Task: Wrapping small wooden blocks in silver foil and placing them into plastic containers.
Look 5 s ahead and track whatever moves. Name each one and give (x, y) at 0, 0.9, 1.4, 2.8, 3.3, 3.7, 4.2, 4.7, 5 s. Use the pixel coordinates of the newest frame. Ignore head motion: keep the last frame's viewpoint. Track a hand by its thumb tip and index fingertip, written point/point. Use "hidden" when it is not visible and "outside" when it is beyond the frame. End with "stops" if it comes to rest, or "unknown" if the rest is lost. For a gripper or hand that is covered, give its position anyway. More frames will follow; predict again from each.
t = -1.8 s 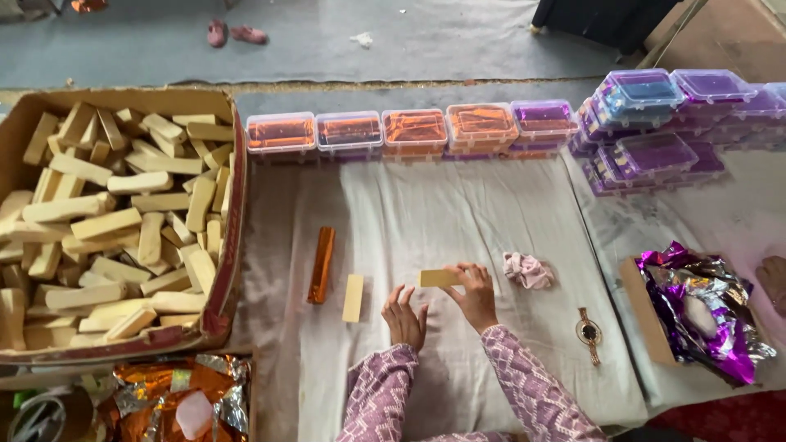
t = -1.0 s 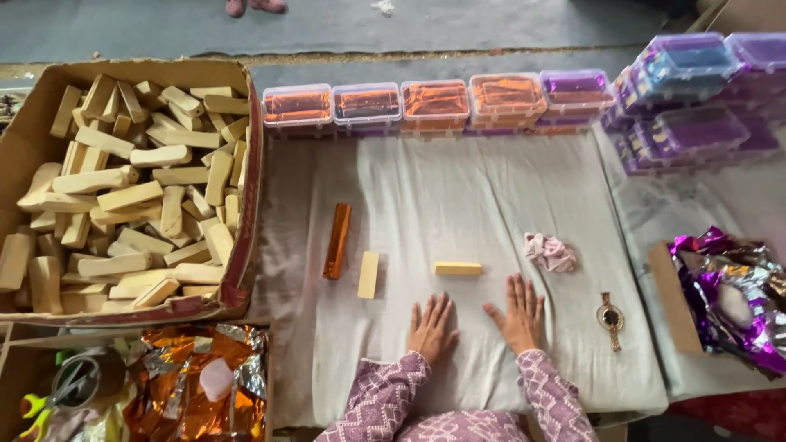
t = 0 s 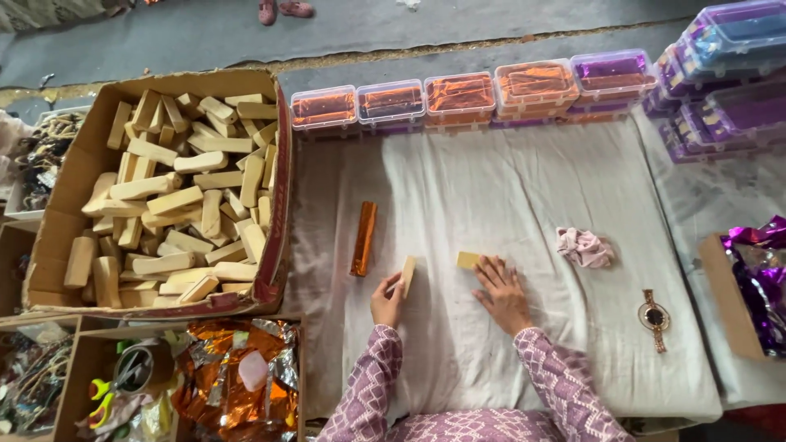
small wooden block: (407, 276) (480, 259) (476, 258) (473, 251) stops
pale pink stone: (252, 370) (252, 370) (252, 370) (252, 370) (252, 370) (252, 370) (252, 370) (248, 357) (188, 380)
left hand: (401, 282)/(398, 273) (407, 293)/(414, 285) (357, 353)/(359, 343) (416, 365)/(413, 355) outside outside (256, 367)/(224, 344) (246, 374)/(233, 345) (211, 379)/(170, 376)
right hand: (473, 292)/(474, 264) (481, 269)/(482, 252) (476, 274)/(477, 254) unknown

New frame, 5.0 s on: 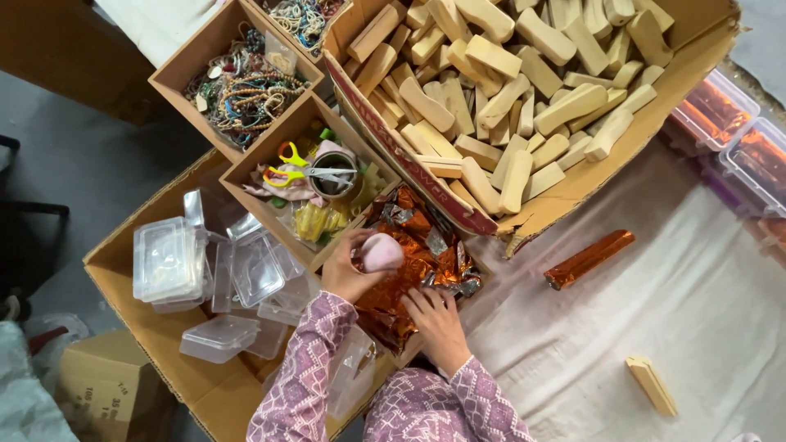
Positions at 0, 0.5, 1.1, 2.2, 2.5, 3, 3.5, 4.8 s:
small wooden block: (648, 388) (648, 388) (648, 388) (648, 388) (648, 388) (648, 388) (648, 388) (629, 421)
small wooden block: (656, 383) (656, 383) (656, 383) (656, 383) (656, 383) (656, 383) (656, 383) (640, 424)
orange and silver foil sheet: (395, 295) (417, 300) (559, 371) outside outside outside (589, 433) (589, 407)
pale pink stone: (381, 253) (394, 262) (413, 281) stops
left hand: (395, 272)/(368, 231) (401, 280)/(390, 245) (413, 284)/(409, 230) outside outside outside outside/(587, 436) (569, 425)/(596, 405)
right hand: (427, 323)/(405, 295) (445, 333)/(440, 324) (579, 408)/(586, 405) outside outside outside (630, 434)/(634, 422) outside/(666, 437)

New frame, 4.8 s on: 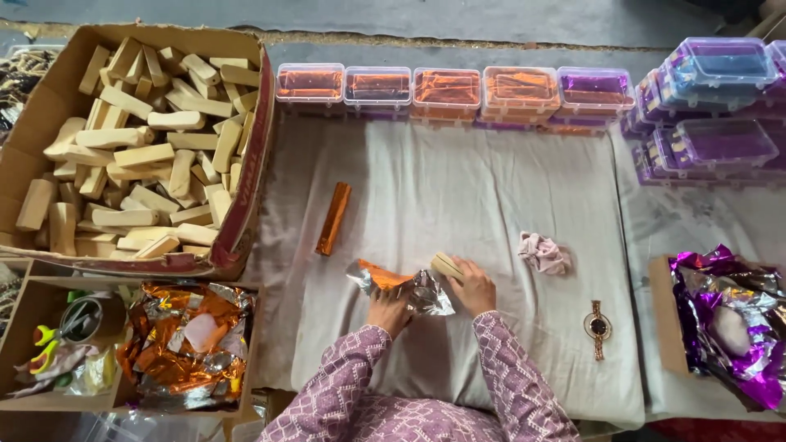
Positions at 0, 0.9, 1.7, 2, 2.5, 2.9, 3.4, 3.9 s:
small wooden block: (445, 269) (427, 286) (440, 276) (431, 291) (439, 298) stops
small wooden block: (451, 264) (436, 281) (446, 271) (434, 286) (441, 290) hidden hidden hidden
orange and silver foil sheet: (400, 286) (426, 258) (442, 262) stops
left hand: (410, 310)/(411, 280) (441, 310)/(444, 282) (409, 303)/(404, 274) (408, 305)/(406, 274) (422, 299)/(422, 279) (424, 298)/(428, 284) (421, 299)/(427, 285) (423, 305)/(429, 283)
right hand: (449, 276)/(455, 256) (434, 300)/(433, 280) (442, 286)/(449, 271) (436, 300)/(437, 283) stops

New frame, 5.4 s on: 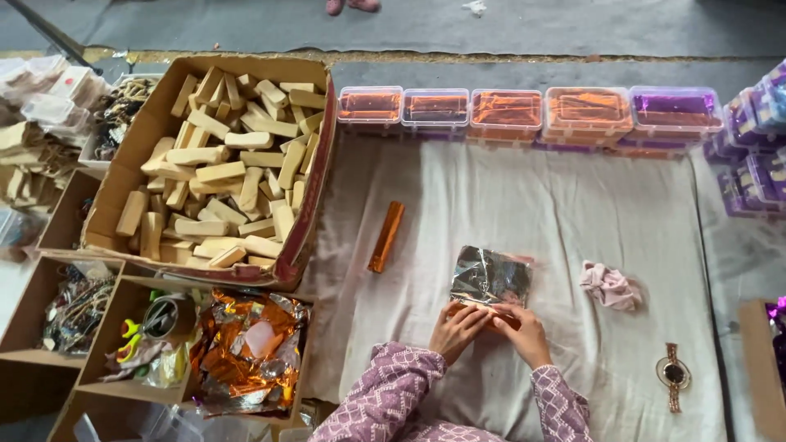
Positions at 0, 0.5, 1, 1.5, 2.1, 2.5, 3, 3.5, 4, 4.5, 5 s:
orange and silver foil sheet: (490, 284) (491, 292) (489, 305) (487, 299) (487, 295) (486, 291) (486, 291) (486, 287) (487, 292) stops
left hand: (476, 328)/(489, 311) (480, 326)/(488, 310) (481, 314)/(471, 302) (474, 309)/(477, 301) (477, 309)/(475, 297) (482, 312)/(479, 291) (480, 317)/(486, 292) (480, 317)/(485, 291) (472, 309)/(481, 282) (478, 310)/(475, 293) (483, 288)/(478, 264)
right hand: (497, 320)/(496, 305) (497, 319)/(493, 312) (499, 328)/(507, 309) (495, 320)/(497, 297) (495, 317)/(499, 292) (498, 320)/(498, 290) (500, 321)/(499, 287) (499, 321)/(499, 290) (503, 315)/(504, 285) (498, 313)/(502, 295) (499, 313)/(503, 294)

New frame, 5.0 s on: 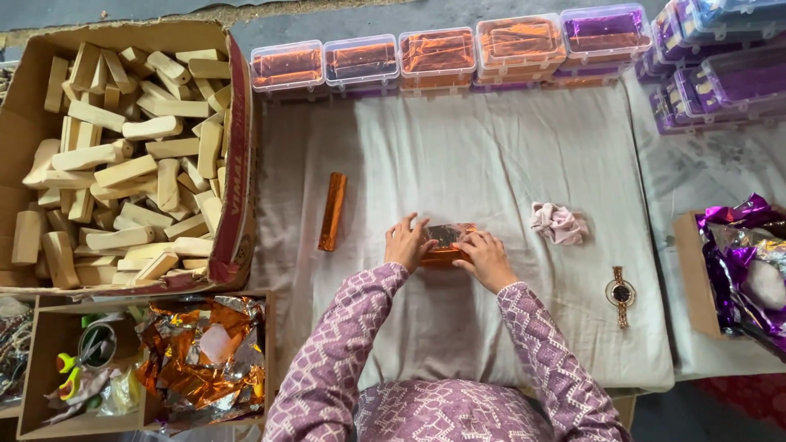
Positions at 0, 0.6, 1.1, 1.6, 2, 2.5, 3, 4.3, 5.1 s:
orange and silver foil sheet: (445, 244) (448, 250) (441, 255) (432, 256) (444, 257) (444, 252) (445, 254) (372, 204) (359, 202)
left hand: (435, 242)/(427, 219) (437, 251)/(432, 250) (432, 257)/(432, 253) (356, 269)/(356, 263) (437, 263)/(445, 251) (433, 251)/(442, 245) (433, 261)/(438, 242) (378, 218)/(348, 201) (358, 213)/(346, 200)
right hand: (455, 264)/(455, 244) (455, 263)/(461, 238) (455, 262)/(451, 246) (453, 259)/(451, 249) (458, 260)/(451, 250) (456, 265)/(449, 240) (459, 262)/(447, 240) (467, 255)/(485, 234) (467, 255)/(484, 235)

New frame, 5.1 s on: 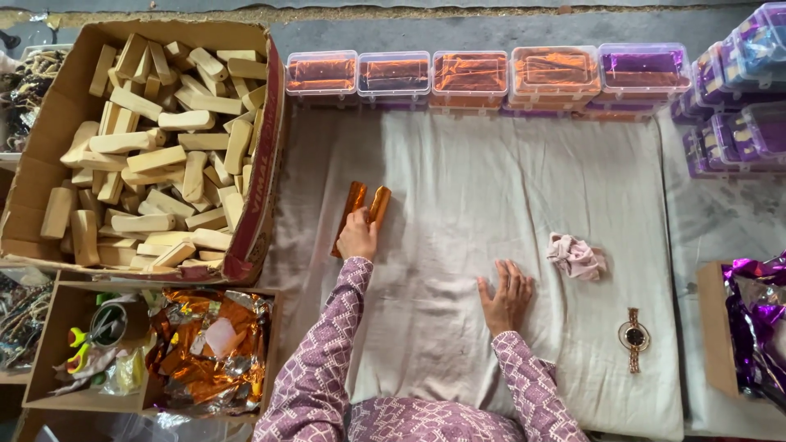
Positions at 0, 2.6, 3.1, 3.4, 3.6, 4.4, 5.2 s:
orange and silver foil sheet: (376, 211) (370, 227) stops
crumpled pink cloth: (576, 257) (471, 273) (470, 269) (496, 283) (530, 297) (552, 295) (489, 316)
clear plastic container: hidden hidden hidden (467, 274) (489, 291) (448, 272) (427, 320)
right hand: (479, 277)/(498, 259) (464, 291)/(459, 273) (463, 291)/(456, 273) (489, 287)/(487, 270) (534, 304)/(538, 286) (558, 302)/(564, 286) (475, 331)/(481, 304)

